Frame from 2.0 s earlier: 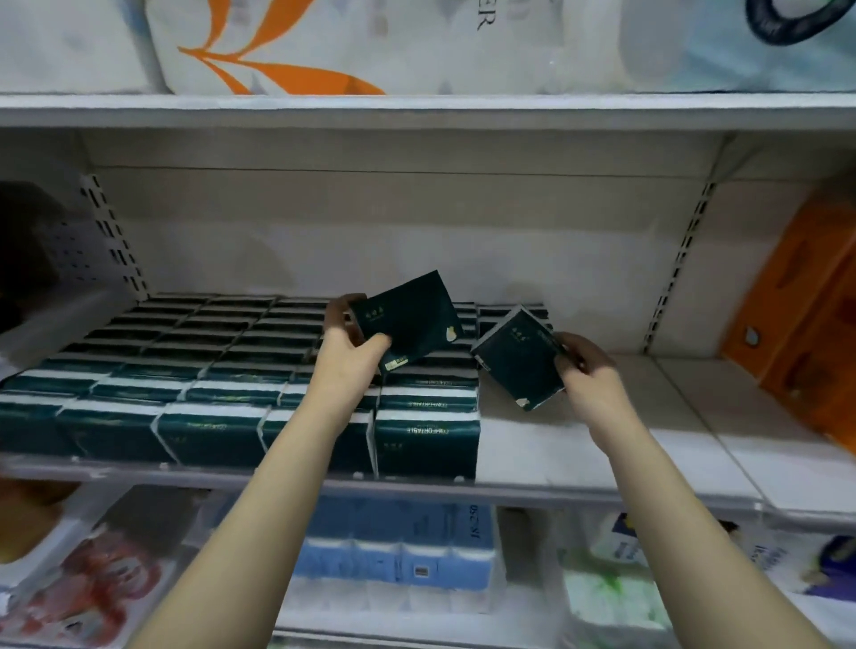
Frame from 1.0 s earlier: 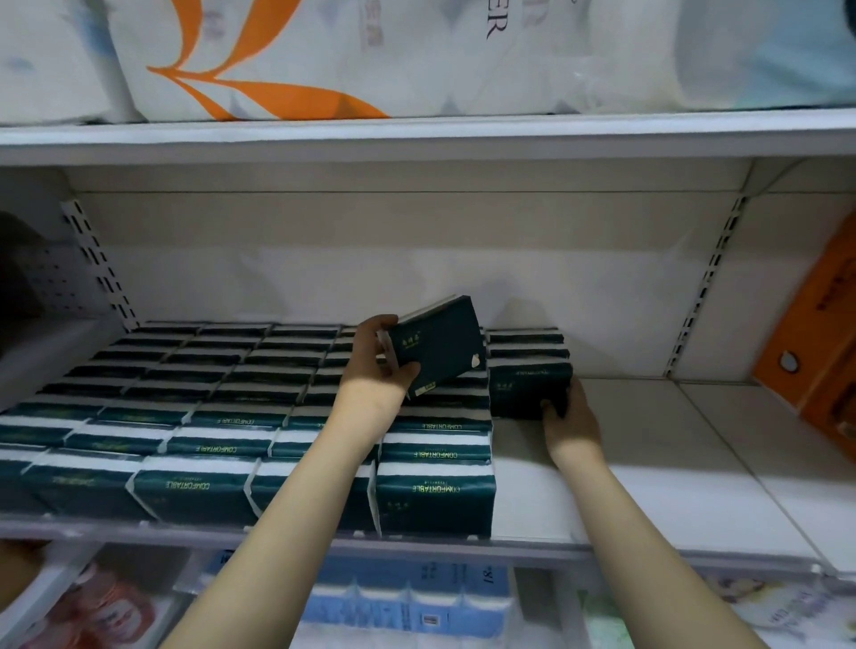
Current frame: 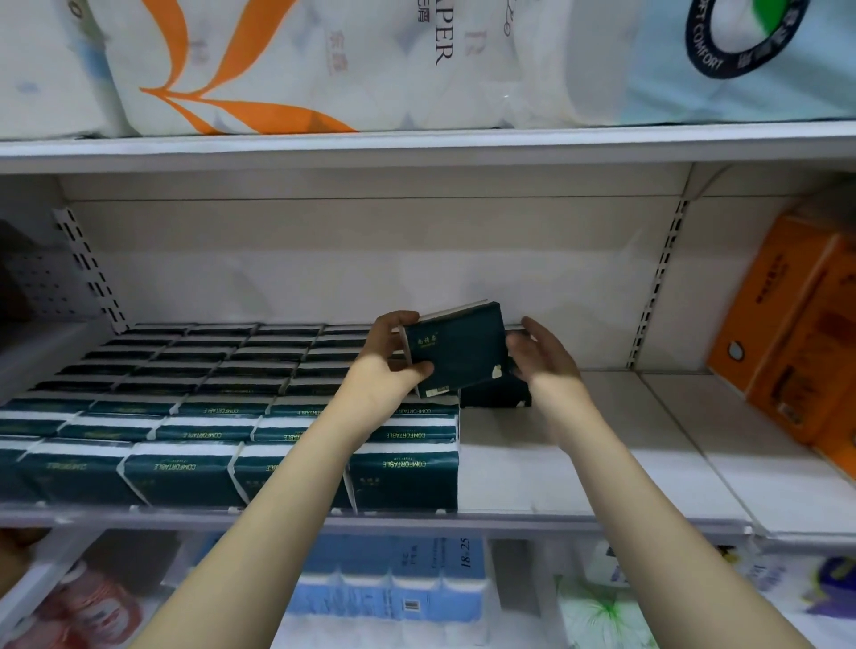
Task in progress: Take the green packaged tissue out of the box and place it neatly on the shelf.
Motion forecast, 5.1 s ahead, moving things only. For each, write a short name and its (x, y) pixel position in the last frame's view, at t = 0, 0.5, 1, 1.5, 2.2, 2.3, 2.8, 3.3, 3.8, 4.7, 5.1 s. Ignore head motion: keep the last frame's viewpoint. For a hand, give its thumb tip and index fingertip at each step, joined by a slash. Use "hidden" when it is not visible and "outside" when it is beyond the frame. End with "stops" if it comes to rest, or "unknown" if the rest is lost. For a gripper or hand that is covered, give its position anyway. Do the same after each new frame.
green tissue pack: (456, 348) (517, 390) (501, 395) (501, 395) (507, 401) stops
left hand: (426, 363)/(419, 317) (426, 371)/(424, 334) (424, 387)/(424, 366) (426, 387)/(426, 361) (206, 444)/(220, 401) (131, 495)/(148, 444) outside outside outside outside outside
right hand: (510, 337)/(515, 317) (550, 398)/(551, 380) (521, 413)/(528, 381) (513, 406)/(514, 384) (379, 397)/(393, 358) (297, 438)/(313, 396) outside outside outside outside outside

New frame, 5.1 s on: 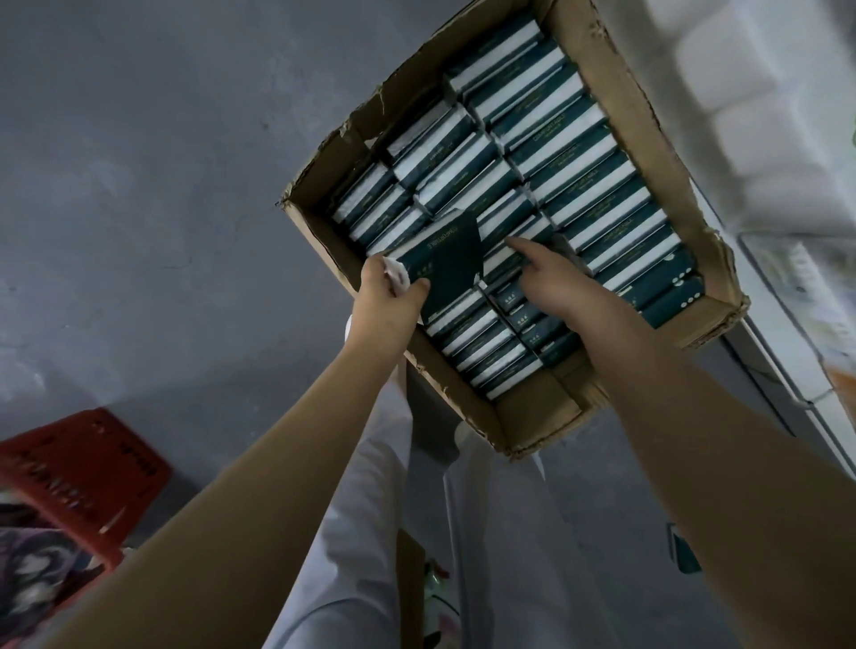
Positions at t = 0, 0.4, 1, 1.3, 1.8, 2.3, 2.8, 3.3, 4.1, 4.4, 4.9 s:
green tissue pack: (437, 261) (424, 262) (358, 270) hidden hidden hidden hidden hidden hidden hidden hidden
green tissue pack: (516, 252) (516, 251) (622, 218) hidden hidden hidden hidden hidden hidden hidden hidden
left hand: (426, 276)/(407, 274) (409, 277)/(391, 280) (320, 294)/(285, 267) unknown
right hand: (533, 271)/(510, 232) (542, 280)/(512, 228) (699, 220)/(725, 172) unknown

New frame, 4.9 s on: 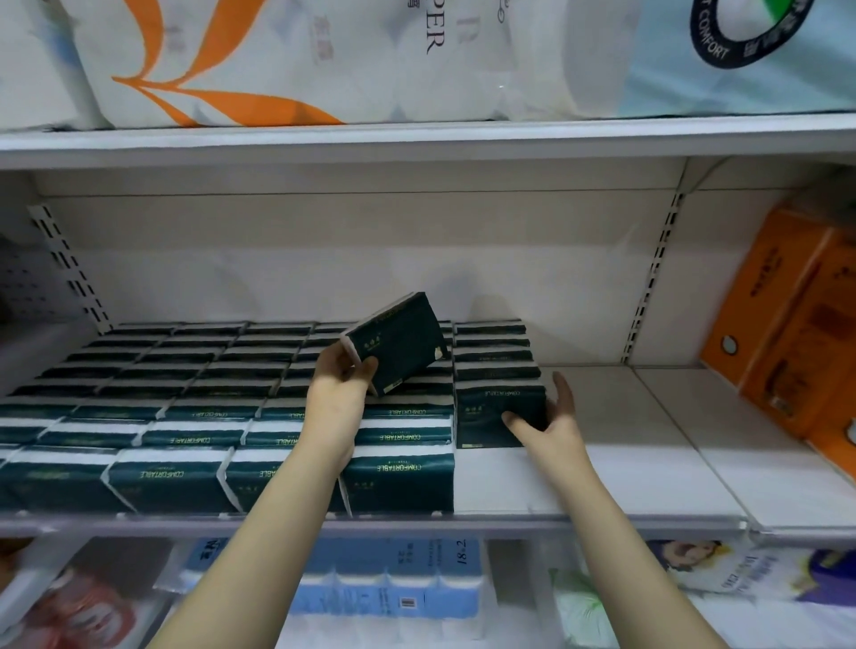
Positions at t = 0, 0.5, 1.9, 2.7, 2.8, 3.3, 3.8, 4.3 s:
green tissue pack: (396, 343) (403, 347) (505, 429) (498, 432) (499, 432) (501, 445) stops
green tissue pack: (500, 413) (497, 410) (496, 395) stops
left hand: (371, 359)/(361, 343) (377, 359)/(363, 342) (425, 400)/(430, 380) (426, 399)/(429, 381) (426, 399)/(430, 381) (373, 397)/(391, 375) (119, 561)/(119, 523) outside
right hand: (506, 414)/(539, 371) (491, 433)/(529, 388) (519, 433)/(537, 386) (504, 441)/(500, 376) (505, 441)/(504, 371) (494, 400)/(490, 354) (288, 495)/(284, 453) outside

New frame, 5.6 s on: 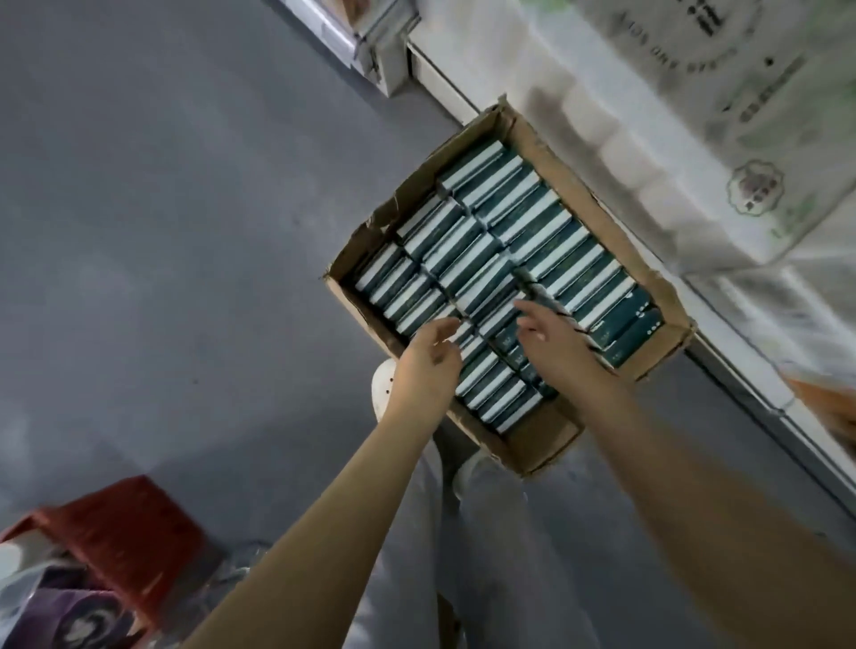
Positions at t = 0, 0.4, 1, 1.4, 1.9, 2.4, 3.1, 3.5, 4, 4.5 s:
green tissue pack: (499, 309) (482, 285) (485, 292) (459, 307) (442, 316) (447, 306) hidden hidden hidden hidden
green tissue pack: (484, 285) (484, 285) (484, 285) (484, 285) (458, 264) (485, 235) hidden hidden hidden hidden
left hand: (451, 342)/(458, 316) (427, 333)/(440, 312) (449, 333)/(438, 298) (438, 331)/(425, 302) (427, 334)/(416, 313) (434, 326)/(406, 300) unknown
right hand: (522, 321)/(513, 300) (495, 306)/(474, 272) (502, 307)/(485, 280) (489, 302)/(466, 283) (495, 270)/(462, 244) (511, 240)/(519, 223) unknown

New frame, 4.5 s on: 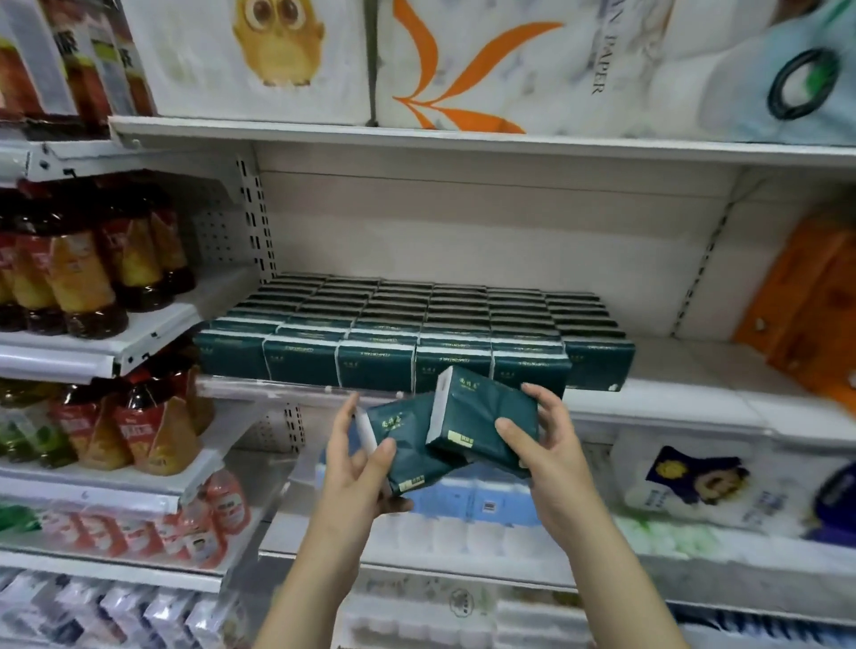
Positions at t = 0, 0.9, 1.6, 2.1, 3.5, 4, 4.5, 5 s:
green tissue pack: (408, 443) (565, 294) (592, 301) (643, 347) (611, 377) (613, 376) (610, 380) (627, 372)
green tissue pack: (484, 420) (612, 372) (599, 376) (604, 360) (604, 360) (604, 360) (604, 360) hidden
left hand: (394, 439)/(360, 390) (534, 310)/(526, 278) (560, 314)/(551, 285) (615, 347)/(616, 317) (573, 416)/(576, 373) (585, 378)/(593, 335) (574, 393)/(580, 349) (536, 379)/(525, 322)
right hand: (495, 424)/(515, 390) (628, 375)/(636, 346) (609, 377)/(622, 333) (648, 363)/(668, 308) (618, 394)/(631, 352) (621, 387)/(649, 339) (618, 393)/(620, 363) (584, 370)/(595, 319)

